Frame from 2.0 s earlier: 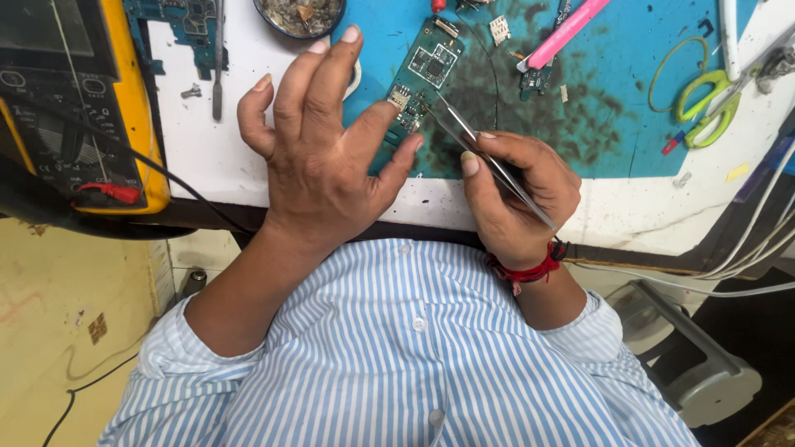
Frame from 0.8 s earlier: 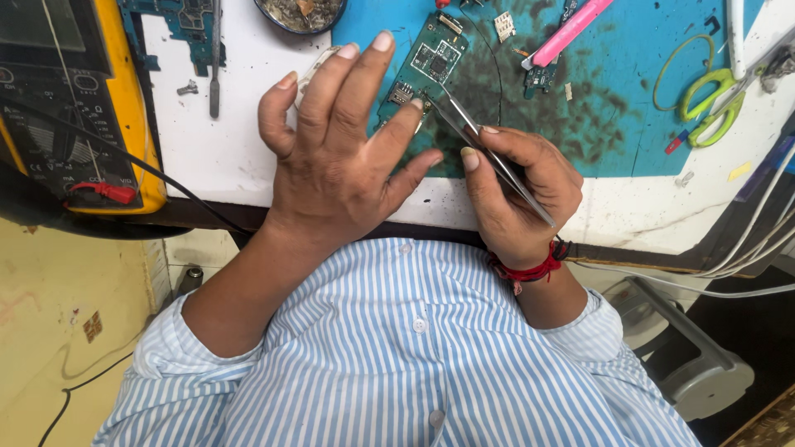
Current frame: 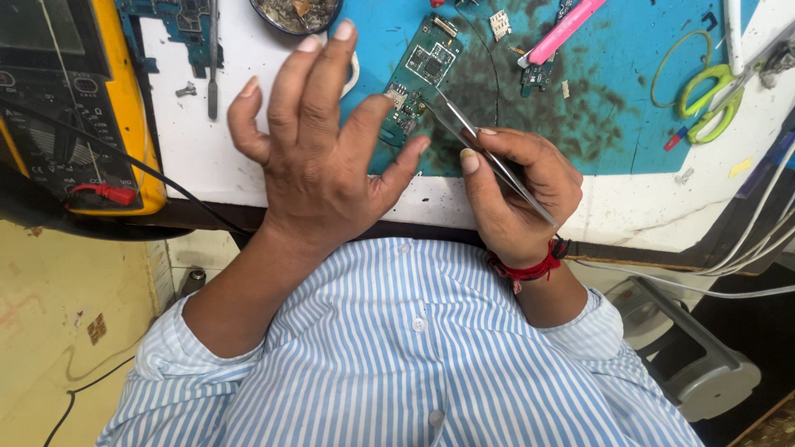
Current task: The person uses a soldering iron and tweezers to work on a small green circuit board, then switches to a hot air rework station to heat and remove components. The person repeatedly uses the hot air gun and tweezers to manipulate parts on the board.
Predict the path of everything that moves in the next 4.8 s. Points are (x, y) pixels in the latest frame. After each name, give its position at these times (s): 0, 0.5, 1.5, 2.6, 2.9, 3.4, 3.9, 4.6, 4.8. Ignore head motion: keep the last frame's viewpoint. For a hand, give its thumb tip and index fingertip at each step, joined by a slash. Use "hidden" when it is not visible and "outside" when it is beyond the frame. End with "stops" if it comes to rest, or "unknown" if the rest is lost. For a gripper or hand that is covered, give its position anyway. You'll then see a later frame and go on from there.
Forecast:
metal tweezers: (492, 159) (510, 151) (503, 163) (497, 163) (496, 162) (497, 160) (497, 158) (500, 145) (489, 142)
white magnifying loupe: (352, 73) (311, 83) (409, 113) (410, 116) (410, 116) (409, 115) (319, 100) (260, 90) (260, 90)
left hand: (409, 152)/(383, 103) (336, 114)/(291, 77) (423, 134)/(398, 95) (421, 140)/(398, 98) (420, 140)/(398, 101) (420, 138)/(397, 101) (345, 120)/(308, 80) outside outside
right hand: (471, 155)/(487, 137) (499, 150)/(508, 127) (475, 145)/(491, 127) (467, 146)/(485, 129) (466, 145)/(484, 128) unknown

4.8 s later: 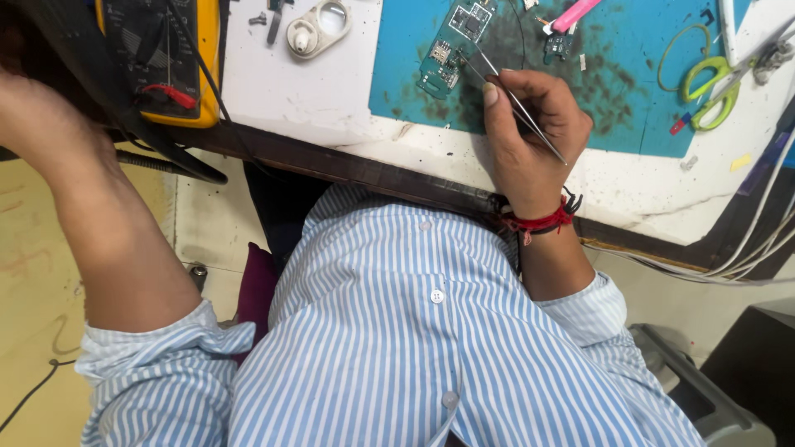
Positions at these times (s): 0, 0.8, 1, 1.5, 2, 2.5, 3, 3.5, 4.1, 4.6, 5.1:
black and yellow hot air gun: hidden hidden hidden hidden hidden (337, 77) outside outside outside outside outside
left hand: outside/(16, 17) (28, 107)/(133, 71) (11, 80)/(87, 47) (15, 60)/(67, 45) outside/(65, 56) (388, 49)/(359, 67) outside outside outside outside outside
right hand: (493, 89)/(507, 77) (494, 86)/(506, 74) (494, 85)/(506, 73) (492, 87)/(506, 75) (488, 91)/(500, 79) (491, 90)/(506, 80) (490, 91)/(505, 81) (493, 98)/(510, 85) (494, 100)/(510, 85) (500, 101)/(517, 91) (493, 100)/(512, 86)

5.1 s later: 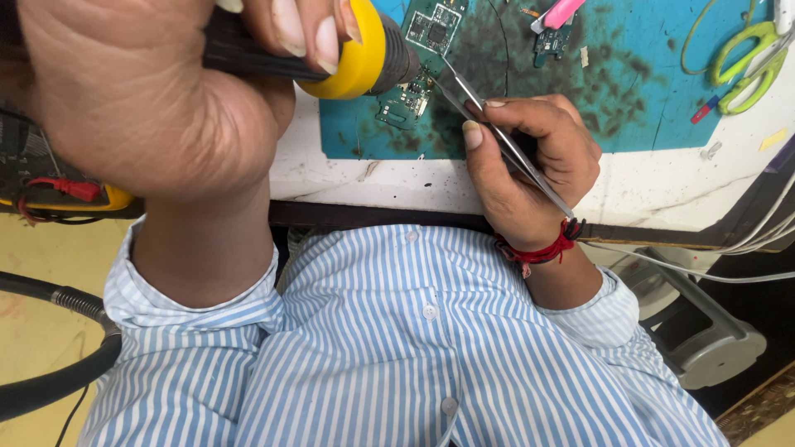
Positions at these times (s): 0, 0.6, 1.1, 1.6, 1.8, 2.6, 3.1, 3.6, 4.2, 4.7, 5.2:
left hand: (129, 49)/(267, 30) (133, 67)/(274, 16) (124, 69)/(272, 20) (130, 61)/(273, 26) (124, 61)/(268, 20) (125, 57)/(272, 20) (136, 57)/(273, 34) (142, 59)/(269, 24) (140, 62)/(273, 19) (143, 67)/(269, 14) (148, 79)/(264, 10)

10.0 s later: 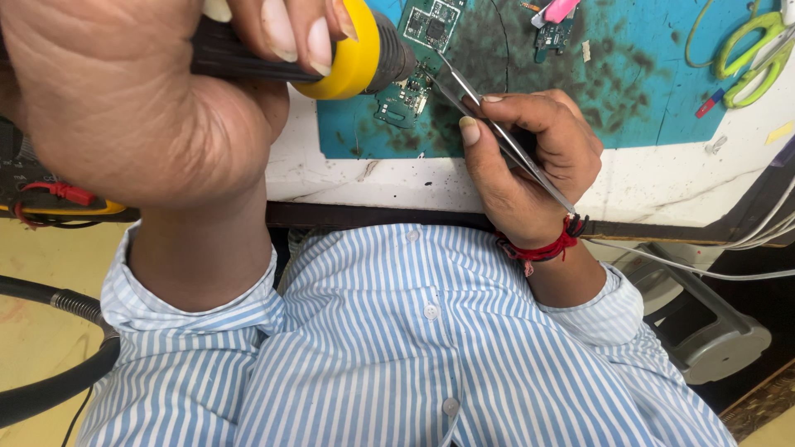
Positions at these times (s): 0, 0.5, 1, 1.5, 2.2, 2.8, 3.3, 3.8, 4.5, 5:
left hand: (120, 86)/(260, 18) (115, 91)/(265, 31) (129, 93)/(269, 30) (117, 95)/(259, 19) (119, 98)/(251, 6) (117, 96)/(238, 1) (113, 88)/(233, 2) (121, 94)/(252, 9) (134, 78)/(263, 40) (111, 65)/(260, 31)

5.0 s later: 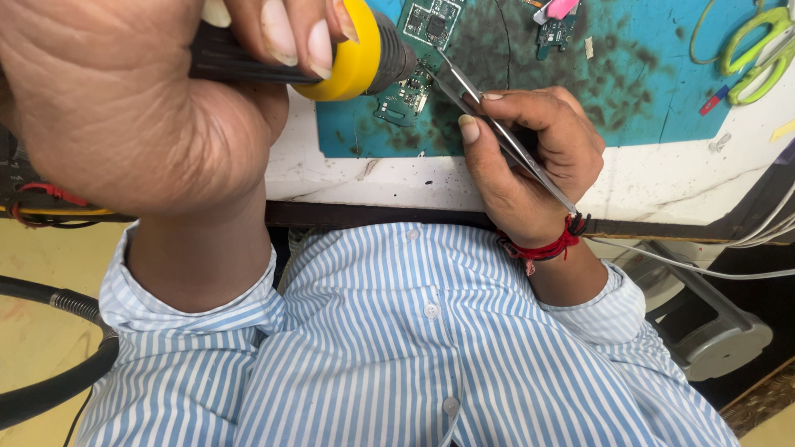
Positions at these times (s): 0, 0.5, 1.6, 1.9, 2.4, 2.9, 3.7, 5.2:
metal tweezers: (503, 135) (504, 136) (506, 134) (504, 134) (506, 134) (504, 134) (503, 134) (521, 127)
left hand: (111, 70)/(260, 33) (109, 85)/(243, 10) (118, 81)/(256, 40) (119, 85)/(259, 35) (117, 102)/(248, 26) (108, 95)/(246, 38) (117, 107)/(247, 43) outside
right hand: (471, 117)/(492, 102) (471, 118)/(493, 104) (476, 115)/(494, 101) (472, 115)/(492, 100) (472, 115)/(493, 103) (470, 115)/(491, 100) (470, 116)/(491, 102) (495, 109)/(515, 95)

